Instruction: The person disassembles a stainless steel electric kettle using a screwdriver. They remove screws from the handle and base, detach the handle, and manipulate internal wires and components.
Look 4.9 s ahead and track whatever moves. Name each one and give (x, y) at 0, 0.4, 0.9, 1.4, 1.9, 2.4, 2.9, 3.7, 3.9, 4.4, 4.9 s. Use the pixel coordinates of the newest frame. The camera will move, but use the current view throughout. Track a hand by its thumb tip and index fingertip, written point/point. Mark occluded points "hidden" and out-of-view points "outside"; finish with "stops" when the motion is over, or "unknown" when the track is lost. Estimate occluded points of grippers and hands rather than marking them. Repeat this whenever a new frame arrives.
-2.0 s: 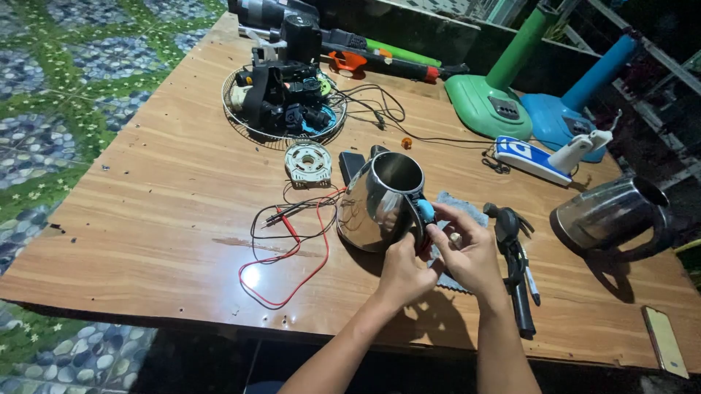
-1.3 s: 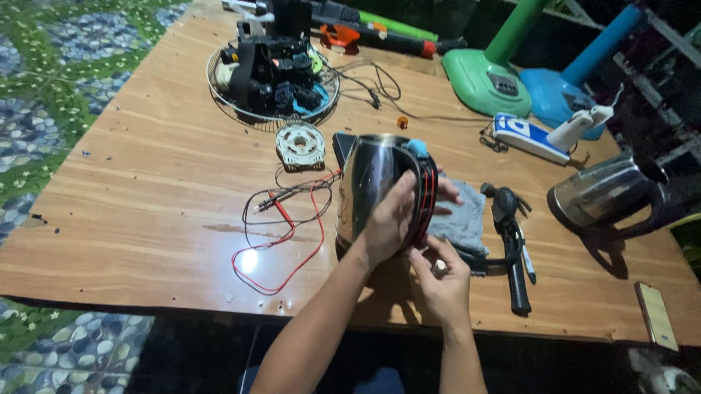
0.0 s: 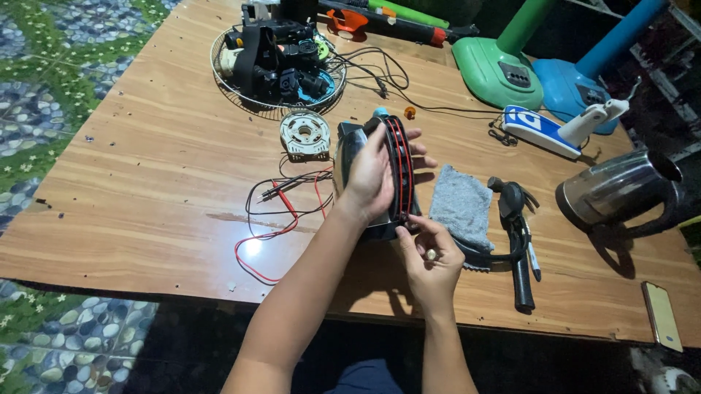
stainless steel kettle with blue switch and exposed red wires: (378, 181) (372, 179) (371, 180) (369, 179) stops
clear-handled screwdriver: (430, 255) (486, 229) (457, 202) (451, 196) (443, 194) (439, 194) (441, 189) (433, 191) (433, 189) (440, 197) (440, 194)
left hand: (383, 123)/(420, 131) (381, 123)/(411, 140) (378, 126)/(411, 141) (375, 125)/(409, 141) (368, 125)/(404, 140) (368, 126)/(403, 140) (368, 124)/(403, 137) (369, 124)/(404, 139) (364, 124)/(400, 138) (374, 129)/(409, 148) (370, 126)/(407, 142)
right hand: (399, 229)/(410, 218) (488, 220)/(480, 211) (451, 191)/(455, 176) (449, 186)/(455, 172) (437, 188)/(442, 172) (433, 188)/(439, 173) (436, 181)/(443, 169) (419, 188)/(430, 180) (428, 190)/(438, 179) (431, 195)/(433, 195) (430, 186)/(443, 186)

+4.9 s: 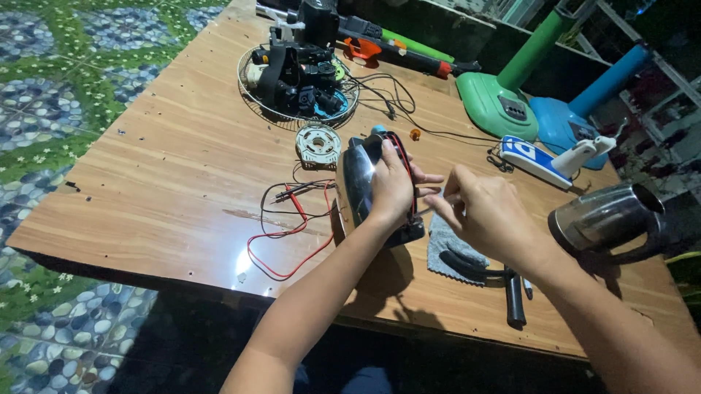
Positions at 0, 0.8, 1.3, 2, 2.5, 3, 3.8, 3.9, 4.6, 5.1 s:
right hand: (434, 198)/(446, 198) (455, 186)/(474, 207) (431, 192)/(450, 187) (435, 207)/(439, 197) (444, 208)/(440, 202) (440, 205)/(439, 190) (442, 197)/(449, 188) (440, 206)/(460, 200) (444, 210)/(446, 199) (445, 207)/(446, 196)

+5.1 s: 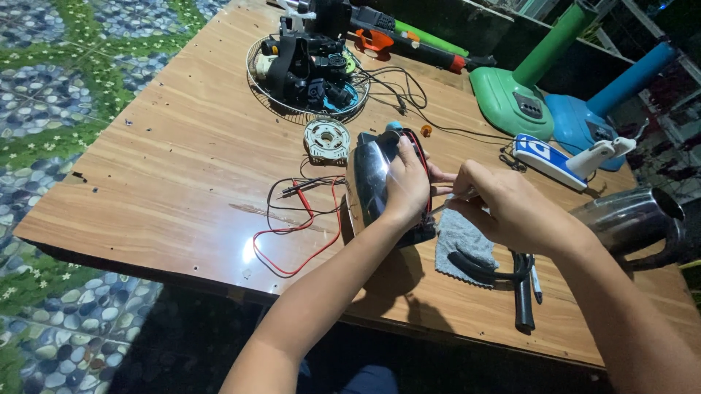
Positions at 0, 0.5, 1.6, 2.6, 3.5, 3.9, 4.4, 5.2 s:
clear-handled screwdriver: (456, 201) (456, 205) (456, 200) (455, 216) (445, 215) hidden hidden (446, 203)
left hand: (394, 139)/(424, 157) (397, 140)/(426, 159) (402, 138)/(431, 159) (411, 144)/(437, 166) (396, 142)/(429, 161) (400, 144)/(430, 163) (404, 141)/(431, 164) (392, 141)/(422, 158)
right hand: (456, 205)/(459, 193) (458, 201)/(460, 194) (458, 201)/(462, 188) (491, 174)/(494, 213) (479, 176)/(486, 212) (482, 169)/(478, 211) (480, 169)/(473, 210) (488, 154)/(465, 179)

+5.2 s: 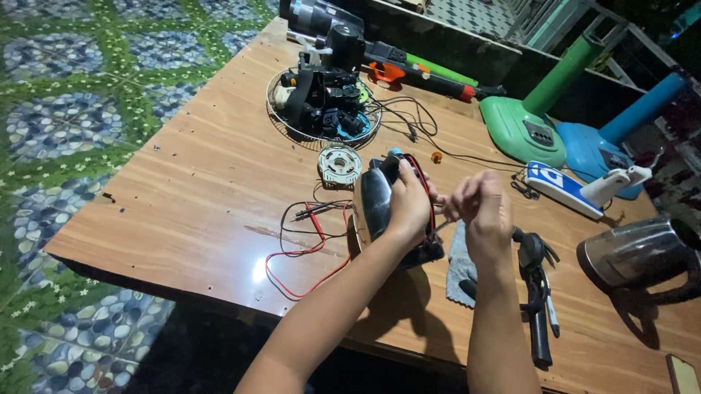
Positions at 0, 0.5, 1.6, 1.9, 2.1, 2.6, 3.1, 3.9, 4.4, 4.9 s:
clear-handled screwdriver: (450, 221) (452, 217) (459, 216) (458, 217) (459, 215) (464, 212) (448, 235) hidden hidden hidden
right hand: (489, 174)/(468, 198) (490, 165)/(474, 194) (460, 221)/(458, 205) (461, 220)/(459, 203) (453, 222)/(460, 198) (461, 218)/(459, 199) (432, 228)/(428, 221) (430, 233)/(425, 232) (434, 234)/(427, 228) (434, 237)/(434, 235)

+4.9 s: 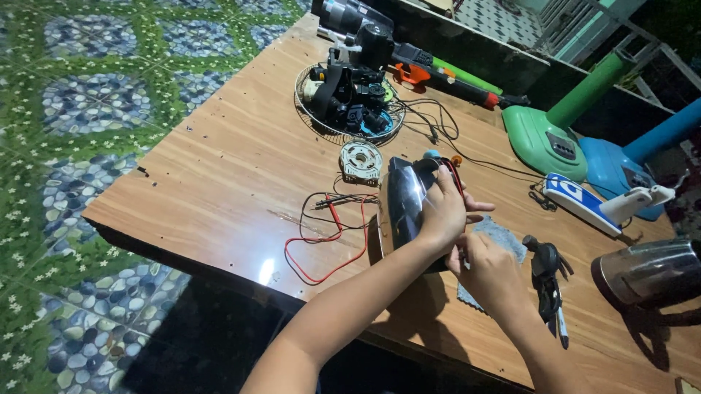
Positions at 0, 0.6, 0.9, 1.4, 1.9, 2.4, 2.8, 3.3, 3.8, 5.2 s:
stainless steel kettle with blue switch and exposed red wires: (421, 212) (418, 214) (419, 213) (429, 216) (434, 215) (434, 215) (435, 216) (421, 203) (331, 202) (357, 192)
clear-handled screwdriver: hidden hidden hidden hidden hidden hidden hidden (495, 336) hidden (450, 290)
left hand: (440, 168)/(466, 188) (447, 165)/(479, 209) (454, 173)/(478, 208) (483, 185)/(495, 208) (497, 189)/(504, 213) (498, 191)/(505, 214) (500, 193)/(505, 217) (452, 177)/(478, 216) (307, 159)/(348, 167) (391, 236)/(375, 256)
right hand: (458, 249)/(458, 248) (462, 249)/(463, 247) (459, 257)/(471, 268) (478, 275)/(485, 284) (491, 283)/(491, 292) (482, 281)/(485, 290) (477, 274)/(491, 293) (510, 271)/(510, 273) (445, 257)/(446, 253) (434, 225)/(431, 216)

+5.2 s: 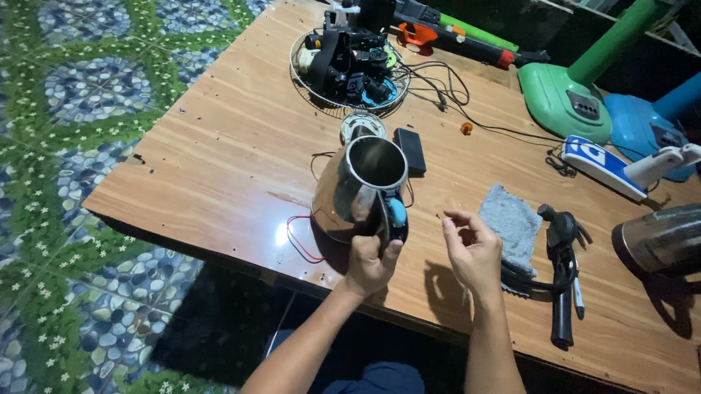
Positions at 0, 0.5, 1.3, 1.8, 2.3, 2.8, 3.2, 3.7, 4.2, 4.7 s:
stainless steel kettle with blue switch and exposed red wires: (360, 192) (362, 195) (359, 203) (362, 201) (376, 198) (378, 195) (380, 194) (386, 192) (404, 192) (411, 190)
clear-handled screwdriver: (466, 295) hidden hidden (435, 315) (419, 304) (415, 298) (415, 296) (419, 297) (469, 260) (472, 256)
left hand: (399, 239)/(383, 260) (409, 244)/(395, 263) (412, 268)/(397, 271) (338, 210)/(347, 203) (375, 152)/(364, 139) (363, 157)/(379, 125) (363, 157)/(385, 128) (367, 151)/(388, 129) (435, 190)/(416, 135) (439, 172)/(415, 142)
right hand: (446, 224)/(443, 214) (404, 232)/(403, 206) (398, 243)/(409, 204) (384, 260)/(409, 204) (383, 245)/(411, 201) (390, 238)/(417, 199) (392, 234)/(418, 198) (401, 235)/(425, 200) (449, 181)/(456, 153) (451, 180)/(460, 152)

